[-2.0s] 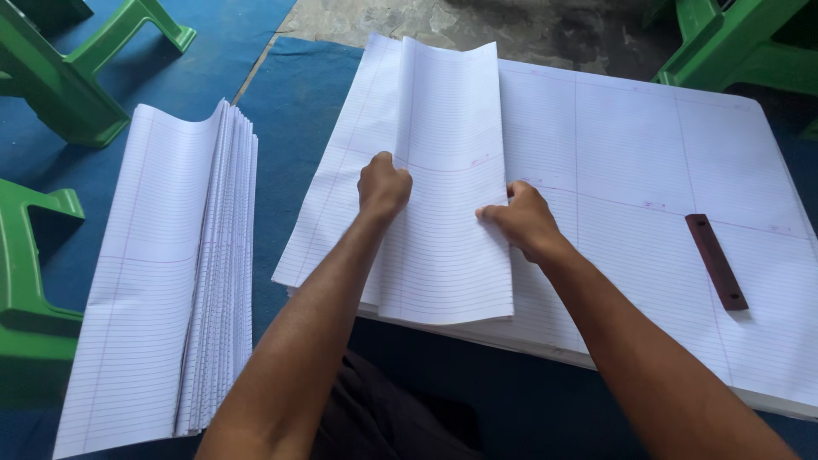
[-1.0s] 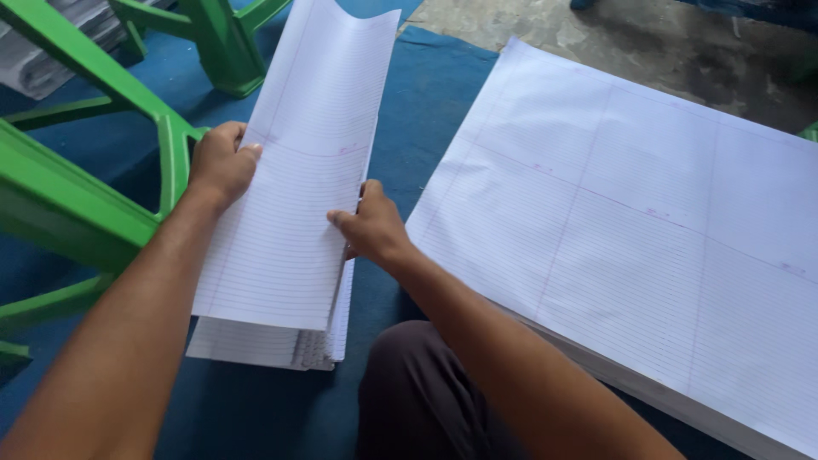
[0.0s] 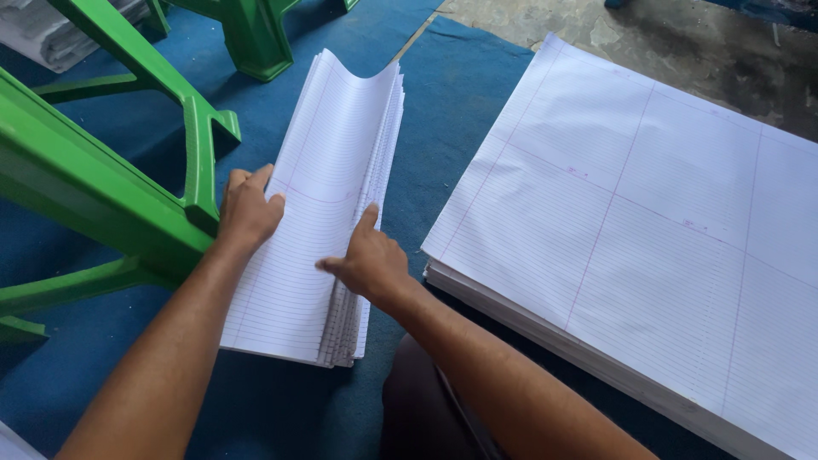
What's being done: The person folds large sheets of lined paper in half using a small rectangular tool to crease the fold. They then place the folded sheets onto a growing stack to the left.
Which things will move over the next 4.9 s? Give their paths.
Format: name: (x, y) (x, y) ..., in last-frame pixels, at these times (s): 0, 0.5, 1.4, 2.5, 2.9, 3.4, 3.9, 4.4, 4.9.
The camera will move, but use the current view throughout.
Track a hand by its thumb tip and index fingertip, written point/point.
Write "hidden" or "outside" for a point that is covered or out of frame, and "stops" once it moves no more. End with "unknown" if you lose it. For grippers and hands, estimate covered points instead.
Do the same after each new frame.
folded bundle of lined paper: (307, 208) (317, 209) (321, 190) (321, 190) (321, 190) (321, 190) (321, 190) (321, 190) hidden
bunch of large lined sheets: (703, 236) (703, 236) (703, 236) (703, 236) (703, 236) (703, 236) (703, 236) (721, 251) (725, 251)
left hand: (281, 197)/(266, 166) (286, 199)/(261, 184) (552, 198)/(555, 174) outside outside outside outside outside outside
right hand: (320, 264)/(378, 213) (344, 240)/(377, 206) (612, 206)/(619, 169) outside outside outside outside outside outside

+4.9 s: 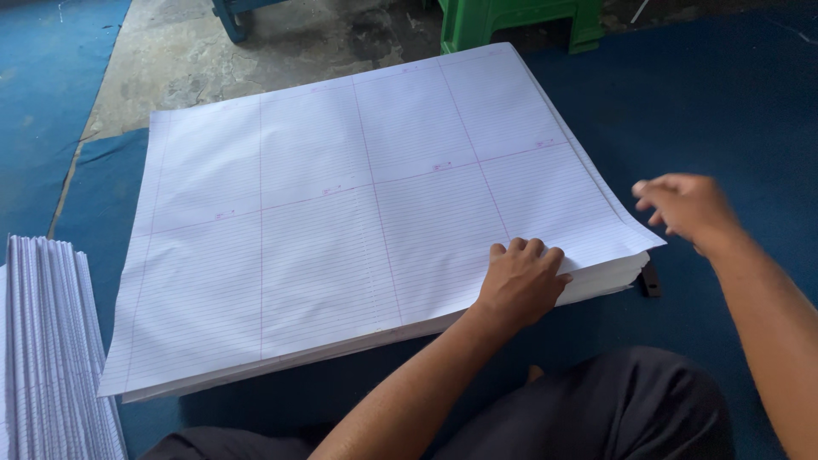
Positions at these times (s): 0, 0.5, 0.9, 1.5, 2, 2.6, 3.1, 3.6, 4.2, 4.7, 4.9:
left hand: (569, 278)/(552, 263) (584, 286)/(549, 265) (565, 232)/(561, 228) (531, 155)/(531, 162) (512, 133)/(517, 140) (504, 125)/(510, 132) (553, 125)/(522, 127) (550, 134)/(557, 143) (550, 139)/(548, 126) (561, 130)/(552, 133) (557, 135)/(558, 141)
right hand: (638, 189)/(642, 198) (619, 225)/(628, 241) (626, 244)/(642, 271) (601, 264)/(625, 263) (616, 258)/(648, 258) (611, 253)/(635, 258) stops

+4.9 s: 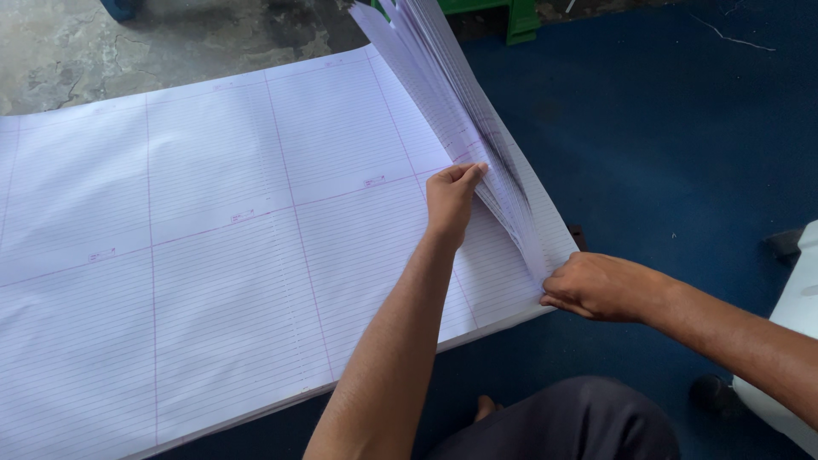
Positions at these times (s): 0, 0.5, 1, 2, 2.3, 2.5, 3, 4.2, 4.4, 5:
left hand: (484, 165)/(486, 169) (484, 164)/(486, 171) (480, 167)/(478, 181) (482, 165)/(476, 177) (480, 167)/(475, 179) (481, 166)/(476, 179) (479, 173)/(466, 147) (487, 161)/(489, 171) (483, 162)/(489, 171) (477, 164)/(482, 174)
right hand: (542, 303)/(563, 307) (541, 303)/(562, 307) (541, 304)/(563, 307) (543, 303)/(565, 307) (543, 304)/(563, 307) (543, 304)/(563, 307) (543, 304)/(565, 307) (543, 304)/(567, 308) (544, 305)/(567, 307) (544, 217)/(546, 231)

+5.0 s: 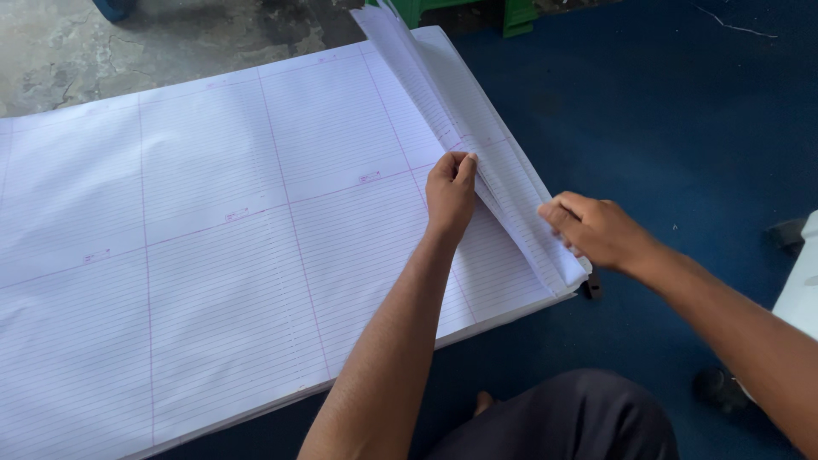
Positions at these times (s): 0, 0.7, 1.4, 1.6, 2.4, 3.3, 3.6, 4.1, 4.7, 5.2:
bunch of large lined sheets: (288, 203) (288, 205) (276, 213) (273, 214) (263, 221) (194, 236) (141, 255) (82, 273) (50, 282) (47, 282)
left hand: (472, 156)/(478, 166) (478, 156)/(445, 144) (507, 344)/(499, 267) (508, 349)/(492, 269) (358, 164)/(360, 168) (127, 241)/(125, 243) (31, 277)/(23, 276) outside outside outside
right hand: (541, 208)/(543, 223) (543, 187)/(533, 215) (537, 209)/(533, 225) (535, 214)/(535, 228) (376, 237)/(388, 230) (223, 259)/(237, 218) (208, 244)/(240, 188) (144, 267)/(177, 197) (131, 275)/(161, 206) (123, 269)/(155, 207)

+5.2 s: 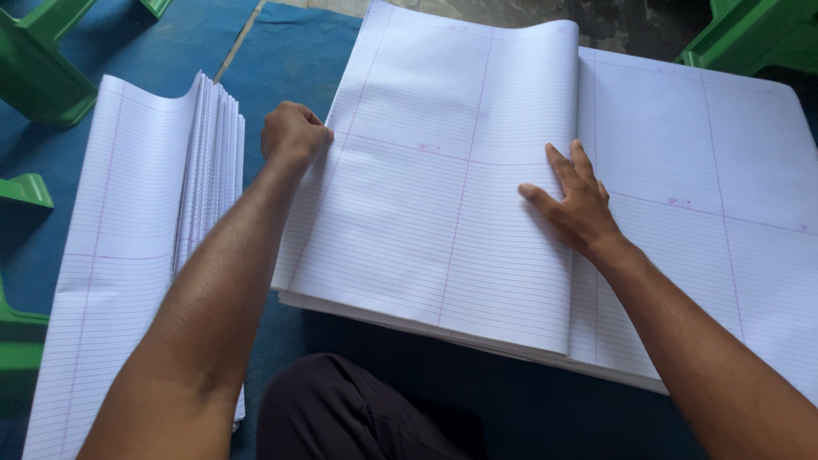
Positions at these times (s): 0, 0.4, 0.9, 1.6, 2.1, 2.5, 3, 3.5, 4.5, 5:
dark brown rectangular creasing tool: outside outside outside outside outside outside outside outside outside (611, 204)
bunch of large lined sheets: (444, 166) (448, 163) (446, 162) (455, 166) (457, 169) (469, 166) (485, 168) (483, 167) (472, 167) (472, 165)
left hand: (332, 132)/(322, 135) (327, 132)/(320, 135) (324, 136)/(323, 135) (391, 177)/(350, 153) (426, 188)/(443, 146) (468, 217)/(452, 150) (482, 214)/(467, 146) (478, 214)/(462, 149) (471, 210)/(454, 150) (468, 209)/(473, 147)
right hand: (522, 189)/(551, 149) (551, 177)/(579, 142) (543, 190)/(566, 146) (539, 191)/(545, 154) (634, 193)/(657, 172) outside outside outside outside (645, 227)/(618, 197)

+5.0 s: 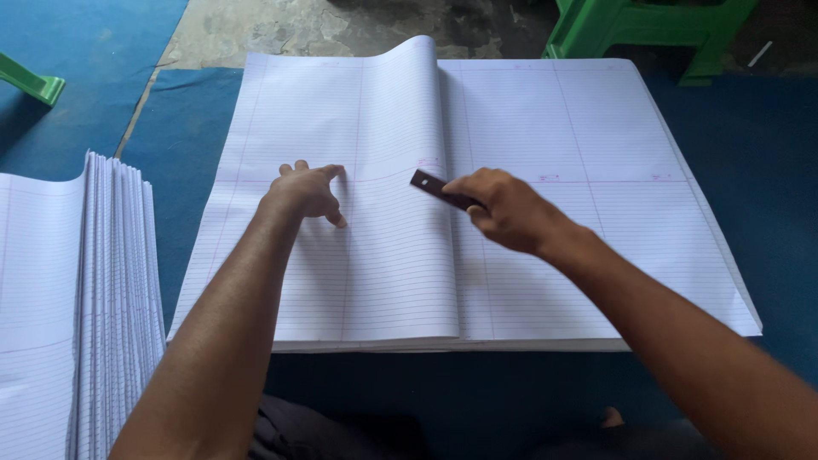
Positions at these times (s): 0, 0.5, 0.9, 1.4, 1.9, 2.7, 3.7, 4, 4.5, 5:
dark brown rectangular creasing tool: (454, 195) (442, 233) (441, 178) (428, 103) (426, 61) (425, 67) (444, 229) (452, 283) (466, 330) (518, 210)
bunch of large lined sheets: (339, 185) (338, 185) (338, 180) (339, 172) (338, 161) (336, 162) (330, 184) stops
left hand: (342, 226)/(340, 169) (341, 224)/(339, 168) (342, 220)/(338, 165) (338, 210)/(334, 152) (336, 200)/(332, 145) (334, 202)/(330, 145) (335, 226)/(331, 166) stops
right hand: (471, 210)/(446, 189) (454, 241)/(433, 241) (455, 193)/(435, 191) (449, 128)/(433, 115) (442, 83)/(435, 71) (448, 86)/(433, 68) (468, 231)/(447, 224) (471, 278)/(458, 278) (492, 333)/(465, 323) (545, 230)/(527, 212)

